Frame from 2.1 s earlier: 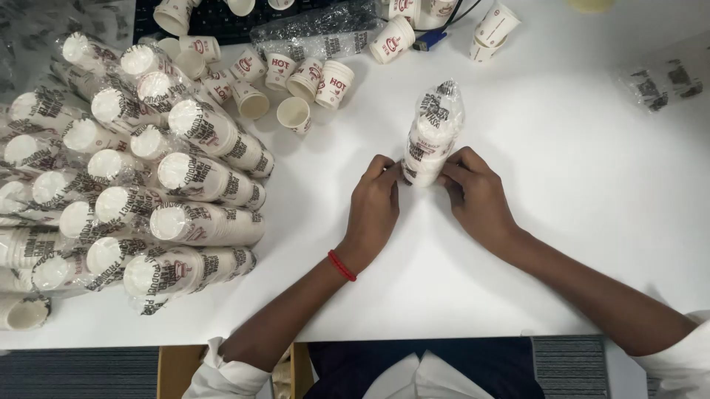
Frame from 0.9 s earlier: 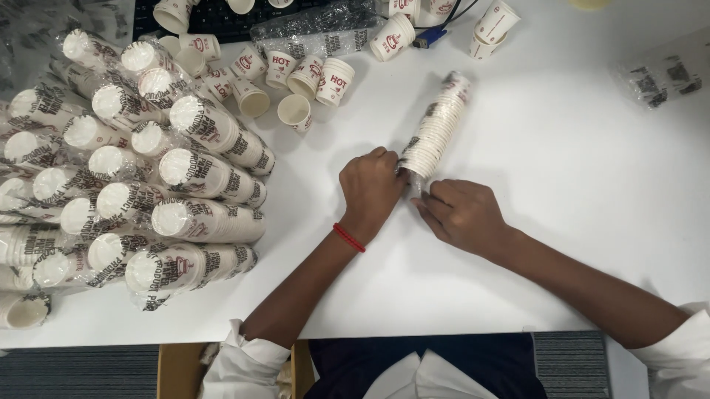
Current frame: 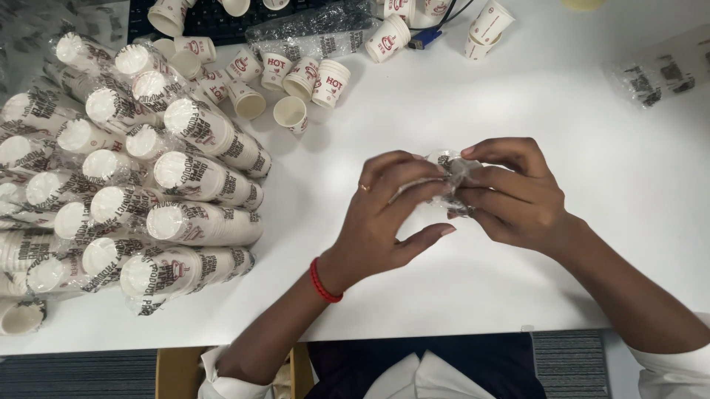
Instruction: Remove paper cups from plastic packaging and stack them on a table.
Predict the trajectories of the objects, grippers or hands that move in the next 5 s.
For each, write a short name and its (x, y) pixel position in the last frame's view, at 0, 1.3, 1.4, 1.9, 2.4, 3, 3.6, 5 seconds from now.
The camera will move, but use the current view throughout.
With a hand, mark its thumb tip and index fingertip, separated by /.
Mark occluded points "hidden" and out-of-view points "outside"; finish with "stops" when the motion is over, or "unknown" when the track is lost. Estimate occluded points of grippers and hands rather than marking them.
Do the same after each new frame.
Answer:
plastic-wrapped sleeve of paper cups: (446, 181) (386, 229) (367, 239) (169, 219) (205, 204) (173, 178) (131, 188) (88, 202)
plastic-wrapped sleeve of paper cups: (184, 273) (184, 273) (184, 273) (184, 273) (184, 273) (138, 259) (107, 273) (119, 320)
bunch of wrapped paper cup sleeves: (118, 166) (118, 166) (118, 166) (118, 166) (118, 166) (70, 178) (44, 186) (51, 170)
left hand: (454, 226)/(447, 187) (422, 242)/(431, 256) (400, 244)/(418, 248) (255, 204)/(241, 178) (278, 188)/(272, 158) (257, 150)/(229, 142) (216, 157)/(189, 146) (350, 220)/(321, 194)
right hand: (450, 199)/(458, 192) (436, 171)/(423, 184) (412, 200)/(398, 213) (397, 228)/(381, 208) stops

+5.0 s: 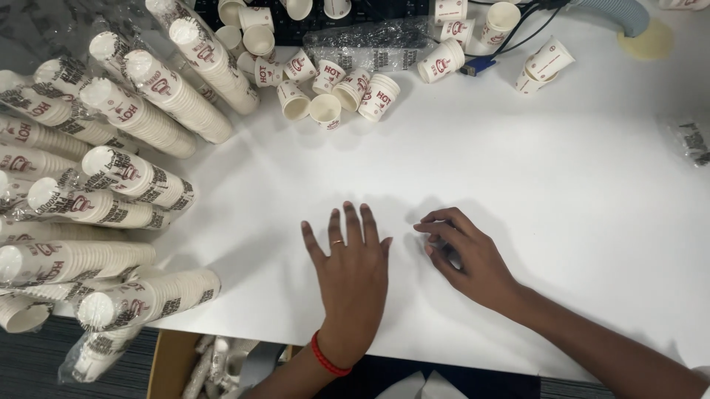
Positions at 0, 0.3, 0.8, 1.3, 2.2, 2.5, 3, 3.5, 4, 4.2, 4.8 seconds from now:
short stack of white paper cups: (378, 98) (378, 98) (378, 98) (395, 149) (379, 181) (385, 183) (442, 204) (438, 214) (447, 217) (447, 217) (441, 225)
white paper cup with red print: (325, 111) (325, 111) (348, 119) (373, 129) (451, 184) (444, 210) (428, 218) (431, 224) hidden hidden hidden
white paper cup with red print: (352, 89) (352, 89) hidden hidden hidden (362, 199) (403, 223) (408, 228) (404, 241) (424, 251) (440, 219)
white paper cup with red print: (328, 76) (328, 76) (343, 91) (359, 107) (371, 95) stops
left hand: (385, 239)/(360, 208) (397, 204)/(389, 170) (387, 105)/(359, 60) (396, 166)/(392, 124) (388, 195)/(377, 162) (383, 196)/(380, 166) (439, 227)/(428, 190) (437, 241)/(426, 205) (384, 231)/(406, 196) (410, 257)/(427, 206) (437, 247)/(438, 191)
right hand: (432, 251)/(420, 231) (431, 252)/(419, 233) (433, 251)/(421, 233) (433, 250)/(421, 233) (445, 205)/(471, 178) (433, 223)/(457, 181) (428, 236)/(459, 167) (434, 243)/(448, 174) (418, 266)/(418, 253) (420, 271)/(418, 273) (432, 240)/(426, 204)

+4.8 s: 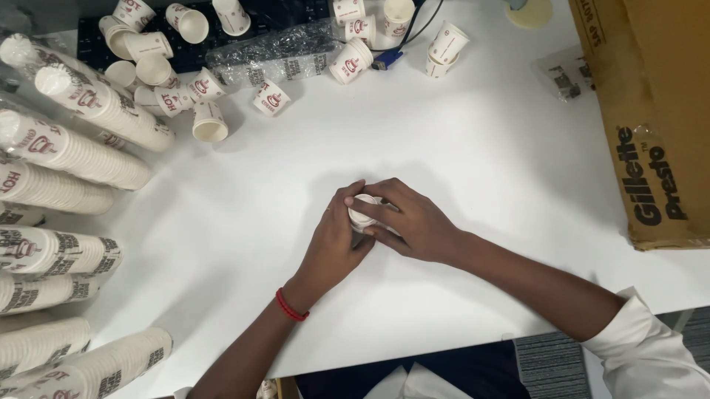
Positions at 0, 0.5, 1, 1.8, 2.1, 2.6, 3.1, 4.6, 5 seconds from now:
white paper cup with red print: (271, 98) (271, 98) (271, 98) (271, 98) (271, 98) (271, 98) (271, 98) (255, 95) (277, 106)
pair of nested white paper cups: (446, 50) (446, 50) (446, 50) (426, 47) (433, 54) (415, 99) (385, 147) hidden (293, 141)
left hand: (375, 237)/(361, 183) (376, 236)/(361, 185) (375, 234)/(363, 182) (380, 232)/(366, 187) (379, 234)/(367, 191) (379, 234)/(362, 182) (378, 233)/(358, 177) (288, 115)/(273, 69) (302, 148)/(295, 125)
right hand: (366, 231)/(348, 199) (365, 234)/(350, 199) (368, 230)/(353, 194) (432, 60)/(447, 31) (429, 73)/(432, 58) (416, 106)/(421, 89) (394, 167)/(379, 145) (375, 193)/(352, 160) (374, 190)/(354, 156)

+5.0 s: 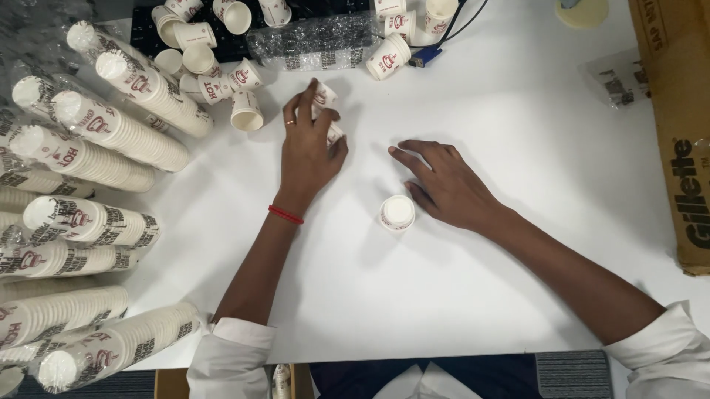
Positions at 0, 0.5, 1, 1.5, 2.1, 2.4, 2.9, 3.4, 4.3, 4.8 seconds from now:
short stack of white paper cups: (396, 214) (396, 214) (412, 221) (426, 212) (412, 231) stops
white paper cup with red print: (323, 96) (317, 140) (203, 164) (203, 164) (203, 164) (203, 164) (203, 164) (268, 217) (213, 249) (213, 249)
pair of nested white paper cups: (332, 132) (346, 180) (411, 218) (427, 209) hidden hidden hidden hidden hidden hidden
white paper cup with red print: (246, 75) (246, 75) (246, 75) (246, 75) (246, 75) (254, 82) (265, 92) (358, 142) (402, 146) (437, 200)
white paper cup with red print: (245, 111) (245, 111) (245, 111) (245, 111) (245, 111) (245, 111) (260, 131) (326, 222) (340, 189) (327, 190)
white paper cup with red print: hidden hidden hidden hidden hidden hidden hidden (329, 151) (341, 128) (341, 128)
white paper cup with red print: hidden hidden hidden hidden hidden hidden hidden (309, 195) (297, 139) (297, 139)
empty clear printed plastic sleeve: (312, 47) (312, 47) (312, 47) (312, 47) (312, 47) (312, 47) (312, 47) (347, 83) (348, 97) (348, 97)
left hand: (340, 140)/(335, 117) (373, 190)/(336, 163) (430, 228)/(424, 195) (436, 214)/(429, 187) (349, 144)/(313, 110) (250, 53)/(197, 15) (246, 51)/(217, 40) (325, 96)/(304, 71) (355, 191)/(348, 169) (343, 188)/(338, 179)
right hand: (408, 187)/(393, 151) (411, 180)/(404, 134) (408, 197)/(400, 147) (407, 203)/(397, 158) (413, 187)/(397, 158) (412, 185)/(399, 154) (412, 183)/(402, 159) (410, 186)/(399, 164) (398, 156)/(401, 136) (436, 201)/(433, 178)

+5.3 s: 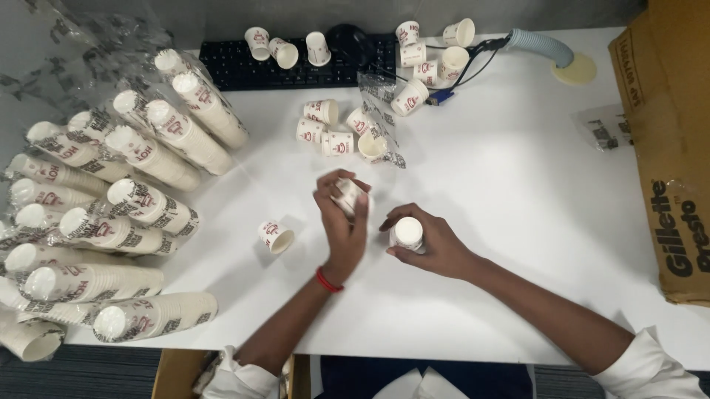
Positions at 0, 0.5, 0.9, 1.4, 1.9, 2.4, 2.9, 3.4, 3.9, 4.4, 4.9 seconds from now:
short stack of white paper cups: (407, 234) (411, 221) (405, 224) (402, 222) (402, 217) (400, 214) (401, 218) (420, 215) (420, 215) (417, 225) (416, 205)
white paper cup with red print: (349, 196) (411, 216) hidden hidden hidden hidden hidden hidden hidden hidden hidden
white paper cup with red print: (373, 145) (373, 145) (373, 145) (370, 136) (347, 125) (358, 136) (392, 163) (423, 190) (448, 201) hidden hidden
white paper cup with red print: (337, 143) (337, 143) (331, 138) (325, 132) (309, 123) (348, 159) (372, 195) (374, 185) (375, 177) (391, 198) (417, 192)
white paper cup with red print: (311, 131) (311, 131) (311, 131) (311, 131) (286, 111) (285, 103) stops
left hand: (368, 195)/(350, 180) (431, 230)/(417, 197) (357, 157)/(356, 122) (378, 153)/(362, 122) (356, 141)/(336, 115) (376, 153)/(355, 118) (377, 179)/(384, 180) (416, 210)/(421, 186) (399, 181)/(385, 150) (413, 202)/(400, 185) (431, 229)/(418, 174)
right hand: (392, 250)/(394, 215) (402, 245)/(399, 214) (389, 247)/(388, 208) (387, 246)/(387, 208) (387, 243)/(390, 202) (385, 240)/(388, 205) (388, 243)/(393, 205) (445, 182)/(424, 171) (457, 219)/(471, 176) (399, 247)/(408, 200) (445, 192)/(441, 147)

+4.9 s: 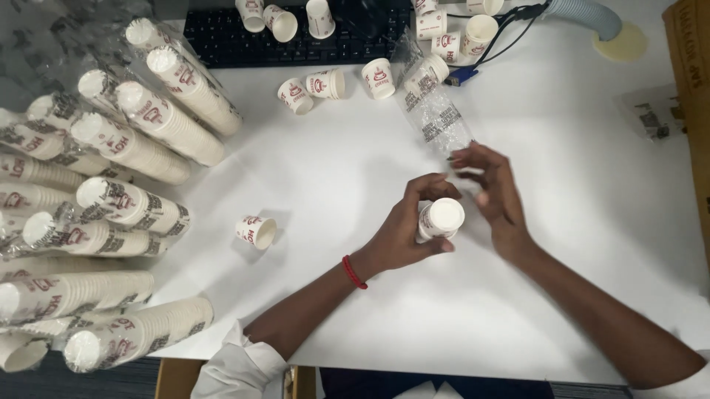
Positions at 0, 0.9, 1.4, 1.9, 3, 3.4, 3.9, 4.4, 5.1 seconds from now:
short stack of white paper cups: (439, 221) (436, 214) (429, 214) (425, 209) (416, 211) (418, 208) (424, 214) (421, 206) (420, 207)
short stack of white paper cups: (426, 75) (473, 122) (436, 206) (429, 201) hidden hidden hidden hidden hidden
white paper cup with red print: (325, 84) (325, 84) (325, 84) (315, 81) (432, 202) (425, 198) hidden hidden hidden
white paper cup with red print: (378, 78) (378, 78) (378, 78) (378, 78) (378, 78) (347, 106) (425, 195) stops
white paper cup with red print: (295, 95) (295, 95) (295, 95) (295, 95) (295, 95) (295, 95) (295, 95) (295, 95) (274, 74)
left hand: (457, 247)/(441, 181) (456, 242)/(448, 198) (407, 233)/(420, 176) (332, 106)/(331, 62) (418, 224)/(392, 145) (353, 129)/(358, 94) (447, 214)/(427, 171) (429, 225)/(421, 181) (307, 102)/(287, 73)
right hand: (473, 203)/(467, 147) (472, 151)/(527, 86) (422, 235)/(452, 198) (412, 237)/(434, 172) (407, 242)/(412, 201) (406, 237)/(413, 202) (413, 240)/(412, 206) (413, 243)/(412, 198) (405, 239)/(410, 202)

